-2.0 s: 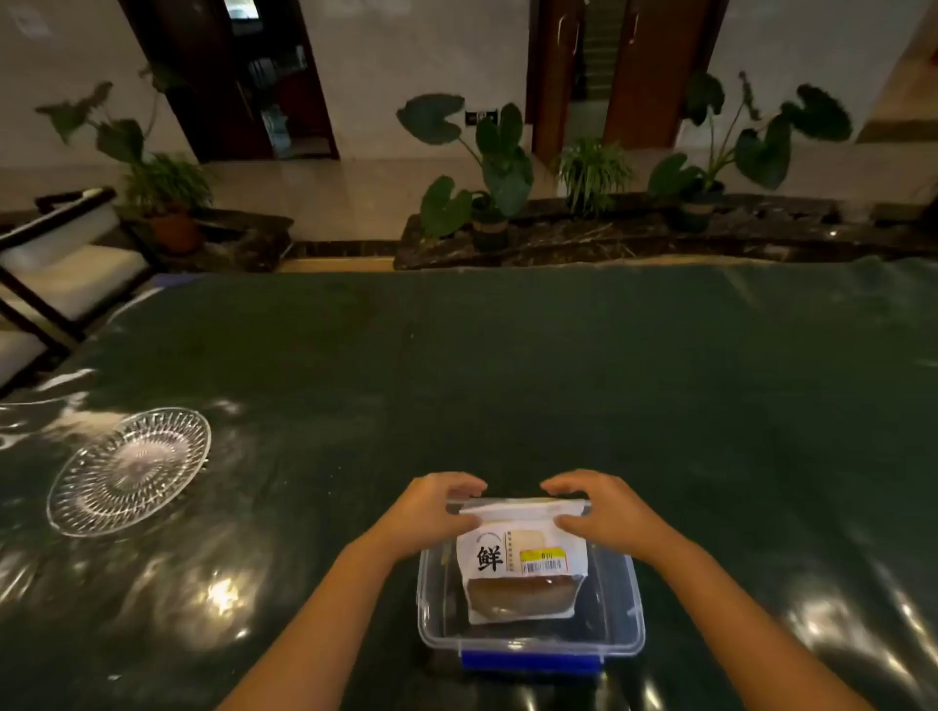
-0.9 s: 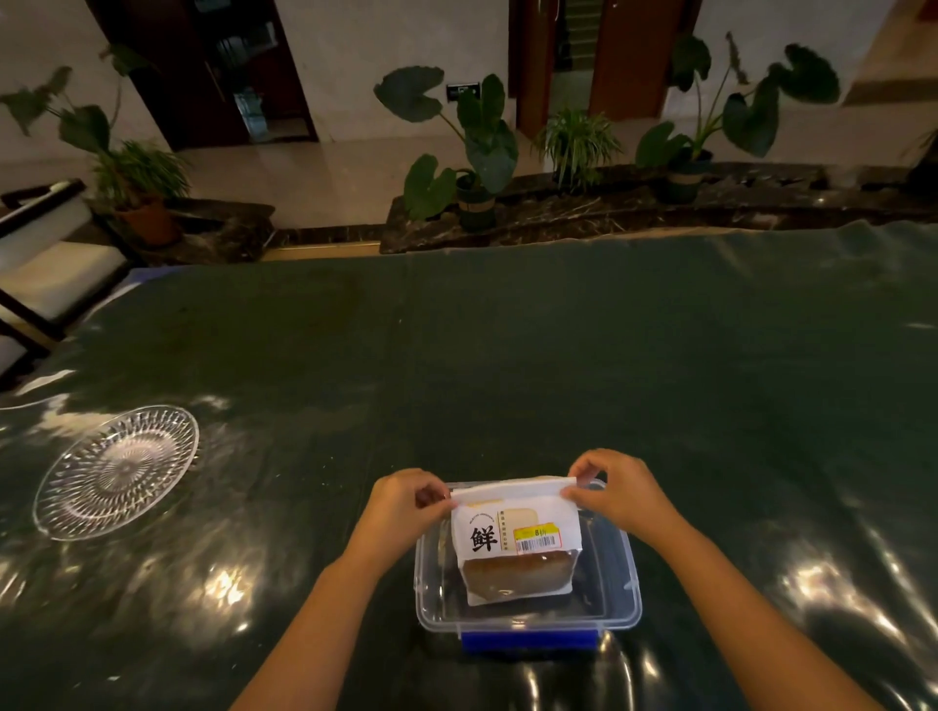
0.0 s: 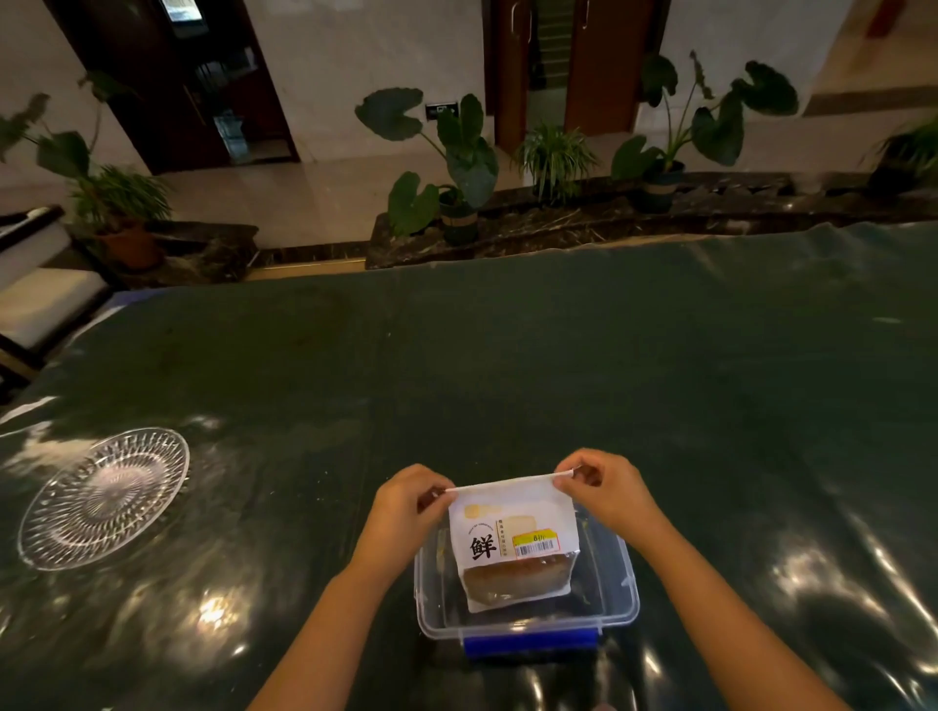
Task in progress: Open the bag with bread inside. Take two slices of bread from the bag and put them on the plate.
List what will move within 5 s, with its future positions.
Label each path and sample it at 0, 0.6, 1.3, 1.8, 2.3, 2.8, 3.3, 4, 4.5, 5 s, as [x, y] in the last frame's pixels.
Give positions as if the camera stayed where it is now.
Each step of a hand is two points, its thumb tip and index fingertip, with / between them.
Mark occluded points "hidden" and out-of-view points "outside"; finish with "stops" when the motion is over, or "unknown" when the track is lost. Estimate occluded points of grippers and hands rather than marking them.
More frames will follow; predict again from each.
white paper bread bag: [514, 544] [513, 540] [514, 536] [515, 534] [525, 514] [526, 543] [521, 537] [508, 517] [515, 526] [516, 526]
left hand: [455, 496]/[461, 489] [460, 481]/[466, 474] [469, 463]/[474, 464] [497, 492]/[503, 465] [478, 584]/[486, 577] [521, 536]/[522, 542] [452, 549]/[474, 535] [458, 529]/[464, 535] [452, 542]/[455, 553] [457, 526]/[466, 527]
right hand: [555, 478]/[554, 476] [541, 460]/[542, 463] [532, 459]/[534, 464] [530, 455]/[528, 463] [547, 409]/[544, 411] [515, 534]/[498, 517] [557, 540]/[531, 492] [464, 523]/[477, 501] [470, 517]/[485, 501] [474, 502]/[484, 501]

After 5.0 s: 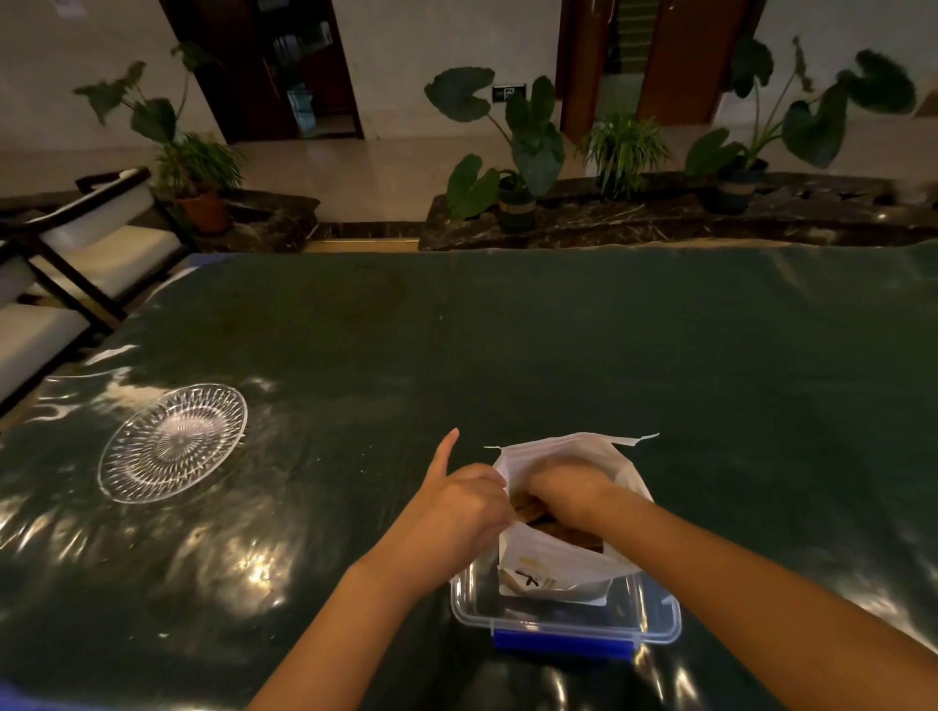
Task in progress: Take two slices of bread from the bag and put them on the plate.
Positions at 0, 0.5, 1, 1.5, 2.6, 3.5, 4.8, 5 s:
pair of bread slices: hidden [565, 497] [570, 400] [390, 360] [63, 354] [197, 419] [198, 409] [198, 418]
left hand: [504, 521]/[512, 524] [501, 524]/[509, 523] [550, 435]/[515, 318] [349, 375]/[344, 340] [2, 361]/[9, 340] [160, 412]/[165, 401] [169, 400]/[172, 391] [164, 408]/[169, 398]
right hand: [518, 498]/[528, 498] [569, 467]/[560, 460] [569, 370]/[545, 358] [382, 304]/[355, 246] [75, 344]/[78, 324] [199, 412]/[208, 403] [192, 399]/[193, 390] [195, 409]/[197, 403]

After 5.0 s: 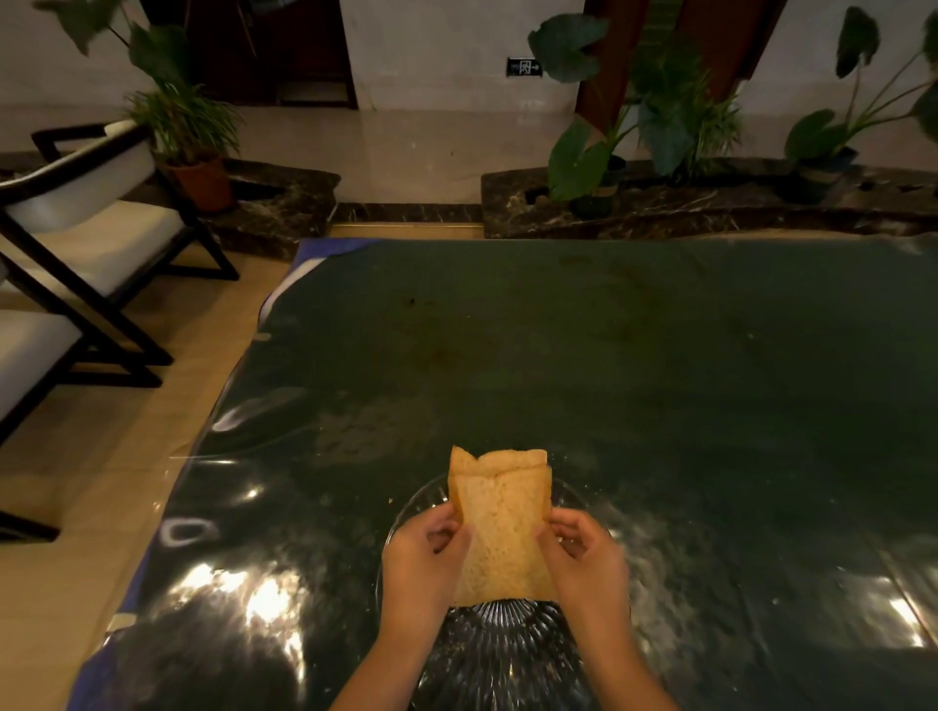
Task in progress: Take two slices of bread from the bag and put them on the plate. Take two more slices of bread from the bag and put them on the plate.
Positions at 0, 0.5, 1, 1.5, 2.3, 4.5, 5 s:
left hand: [467, 524]/[460, 500] [461, 543]/[454, 523] [459, 554]/[445, 523] [775, 629]/[751, 547] unknown
right hand: [533, 525]/[537, 513] [537, 543]/[546, 535] [550, 552]/[552, 544] [821, 630]/[830, 579] unknown

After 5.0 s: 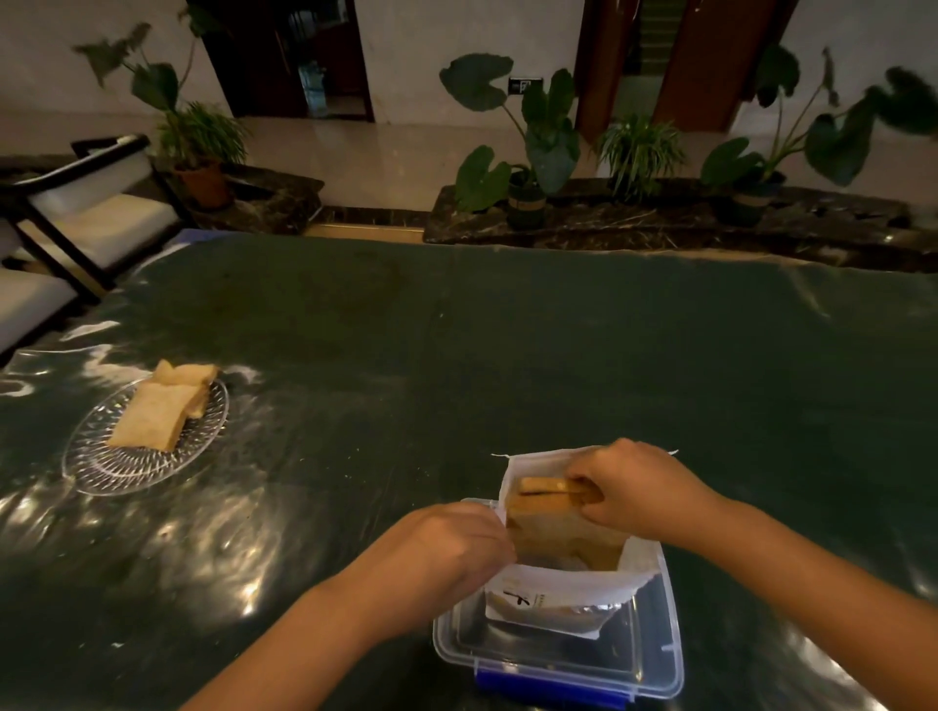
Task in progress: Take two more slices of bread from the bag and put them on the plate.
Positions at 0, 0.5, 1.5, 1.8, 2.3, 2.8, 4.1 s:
pair of bread slices: [564, 520] [563, 469] [2, 368] [61, 416] [97, 438] [128, 431] [116, 449]
left hand: [502, 578]/[521, 563] [484, 477]/[459, 354] outside [21, 421]/[32, 404] [71, 435]/[73, 413] [109, 431]/[108, 407] [89, 450]/[100, 435]
right hand: [578, 502]/[572, 501] [562, 423]/[538, 413] [22, 369]/[71, 351] [92, 413]/[110, 394] [115, 450]/[132, 432] [152, 436]/[162, 418] [142, 452]/[153, 441]

